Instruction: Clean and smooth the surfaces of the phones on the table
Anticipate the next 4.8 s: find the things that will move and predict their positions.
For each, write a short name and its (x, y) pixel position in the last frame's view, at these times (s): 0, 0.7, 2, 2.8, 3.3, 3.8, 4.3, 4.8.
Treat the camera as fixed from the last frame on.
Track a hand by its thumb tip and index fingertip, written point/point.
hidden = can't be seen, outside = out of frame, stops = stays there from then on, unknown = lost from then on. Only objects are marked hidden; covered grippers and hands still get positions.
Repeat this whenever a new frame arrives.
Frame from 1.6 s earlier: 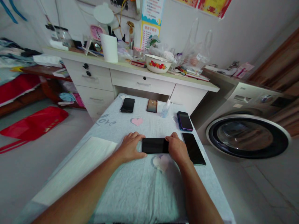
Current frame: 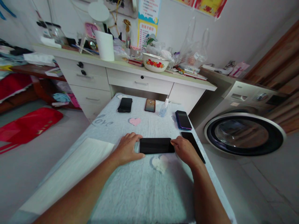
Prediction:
right hand: (174, 143)/(172, 147) (170, 140)/(168, 143) (163, 140)/(161, 143) (160, 142)/(156, 141) (151, 142)/(147, 142) (146, 143)/(143, 143) (142, 144)/(139, 143) (155, 141)/(152, 143)

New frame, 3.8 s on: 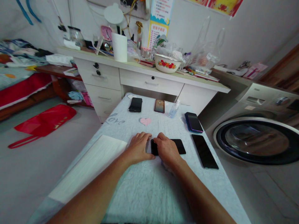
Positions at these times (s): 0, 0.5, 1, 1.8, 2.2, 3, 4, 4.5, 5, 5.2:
right hand: (157, 143)/(153, 143) (154, 144)/(150, 143) (166, 142)/(162, 144) (179, 140)/(176, 143) (183, 140)/(180, 143) (166, 142)/(163, 144) (152, 144)/(148, 141) (153, 147)/(150, 147) (153, 143)/(149, 141) (153, 146)/(150, 147)

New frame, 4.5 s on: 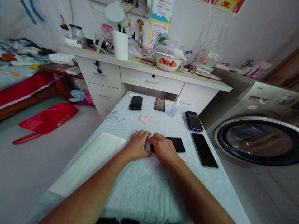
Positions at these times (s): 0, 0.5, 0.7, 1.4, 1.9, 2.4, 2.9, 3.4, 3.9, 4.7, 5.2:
right hand: (152, 145)/(149, 145) (153, 141)/(148, 139) (153, 144)/(150, 145) (154, 151)/(151, 154) (156, 153)/(151, 158) (156, 153)/(151, 157) (156, 146)/(151, 147) (156, 148)/(151, 149) (162, 143)/(157, 143) (154, 153)/(151, 156) (153, 147)/(149, 146)

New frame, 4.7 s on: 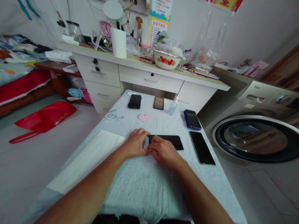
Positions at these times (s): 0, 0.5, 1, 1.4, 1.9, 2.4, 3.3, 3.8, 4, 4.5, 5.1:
right hand: (153, 151)/(149, 153) (152, 145)/(148, 144) (152, 140)/(147, 140) (154, 138)/(151, 139) (162, 138)/(158, 139) (159, 138)/(156, 140) (166, 137)/(164, 139) (165, 137)/(163, 139) (166, 137)/(164, 139) (170, 136)/(167, 138) (173, 136)/(170, 137)

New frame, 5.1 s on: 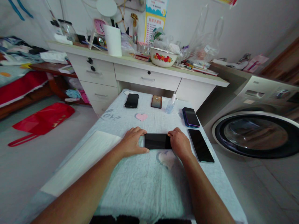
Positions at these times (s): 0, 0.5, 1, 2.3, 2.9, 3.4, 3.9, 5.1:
right hand: (171, 134)/(168, 136) (173, 134)/(170, 136) (171, 135)/(167, 136) (173, 134)/(169, 136) (176, 134)/(172, 135) (177, 135)/(173, 136) (179, 139)/(175, 140) (176, 133)/(173, 135)

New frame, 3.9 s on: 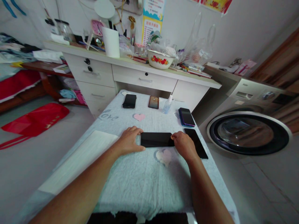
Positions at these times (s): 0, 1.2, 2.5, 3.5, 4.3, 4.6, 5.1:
right hand: (175, 137)/(172, 139) (172, 132)/(170, 134) (177, 141)/(173, 143) (173, 134)/(170, 136) (173, 135)/(170, 136) (175, 138)/(171, 140) (177, 145)/(173, 147)

